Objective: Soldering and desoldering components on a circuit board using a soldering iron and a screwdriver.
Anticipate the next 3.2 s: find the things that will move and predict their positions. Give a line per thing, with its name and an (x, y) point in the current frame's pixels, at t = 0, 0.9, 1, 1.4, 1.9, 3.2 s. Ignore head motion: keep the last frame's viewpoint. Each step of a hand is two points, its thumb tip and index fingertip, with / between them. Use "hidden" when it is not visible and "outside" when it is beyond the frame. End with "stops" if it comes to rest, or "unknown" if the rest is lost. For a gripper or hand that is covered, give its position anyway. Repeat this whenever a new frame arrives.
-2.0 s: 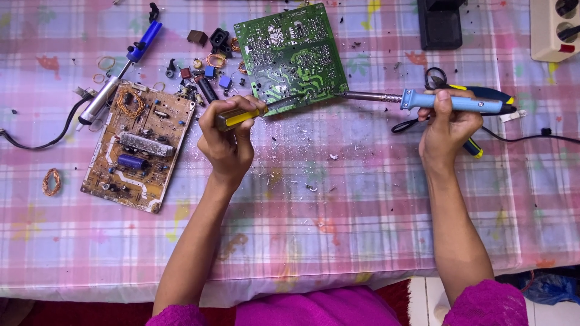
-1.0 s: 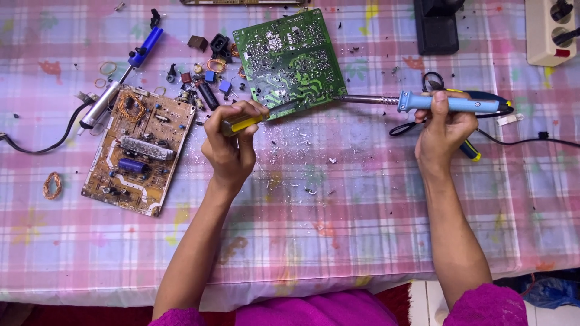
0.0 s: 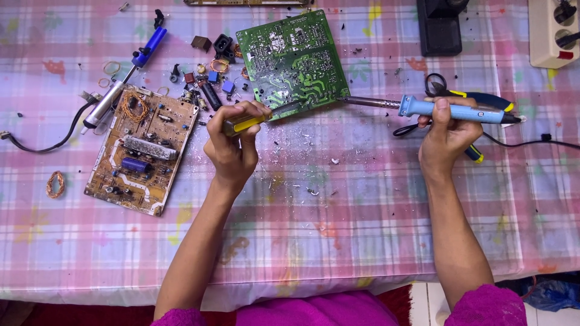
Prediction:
light blue soldering iron: (426, 108) (427, 109) (426, 109) (416, 123) (414, 131) (407, 129)
right hand: (443, 99)/(441, 104) (444, 100)/(441, 107) (443, 100)/(440, 107) (425, 118)/(429, 119) (421, 126)/(420, 129) (416, 127)/(415, 124)

